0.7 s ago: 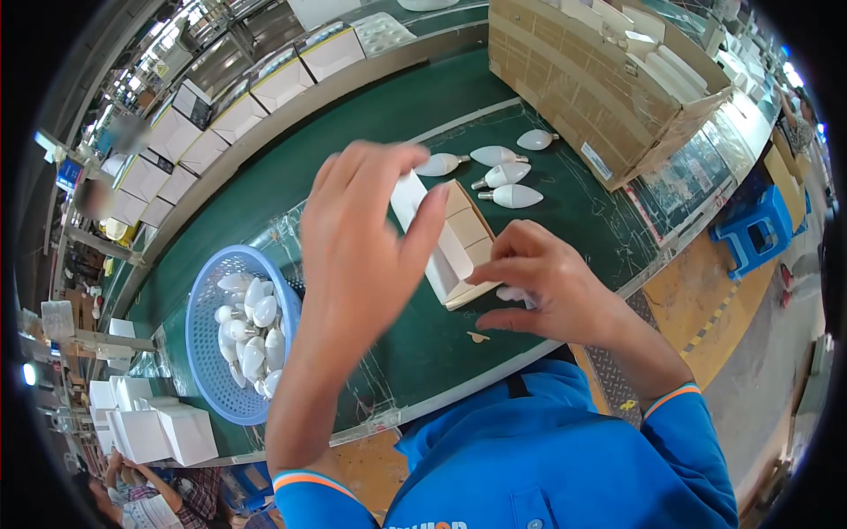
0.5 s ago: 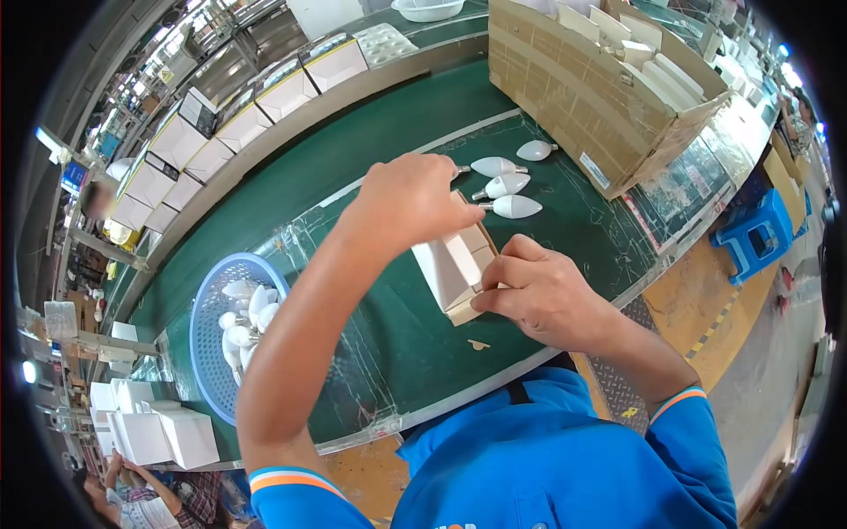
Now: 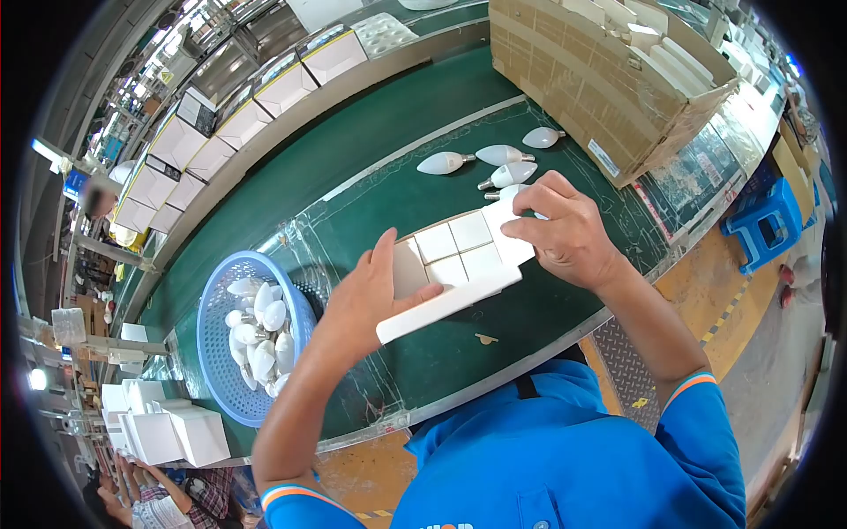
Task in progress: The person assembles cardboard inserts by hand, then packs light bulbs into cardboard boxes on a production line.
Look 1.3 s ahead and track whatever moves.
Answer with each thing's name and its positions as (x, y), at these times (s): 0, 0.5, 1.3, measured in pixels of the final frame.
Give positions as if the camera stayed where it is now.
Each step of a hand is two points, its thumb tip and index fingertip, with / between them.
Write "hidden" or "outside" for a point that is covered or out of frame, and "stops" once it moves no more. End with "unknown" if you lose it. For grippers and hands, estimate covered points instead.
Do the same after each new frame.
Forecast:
white cardboard box with lid, filled with small boxes: (454, 261) (448, 266) (443, 278)
left hand: (432, 301)/(386, 230) (394, 285)/(380, 230) (381, 301)/(380, 270)
right hand: (535, 231)/(514, 231) (494, 224)/(489, 191) (510, 308)/(490, 248)

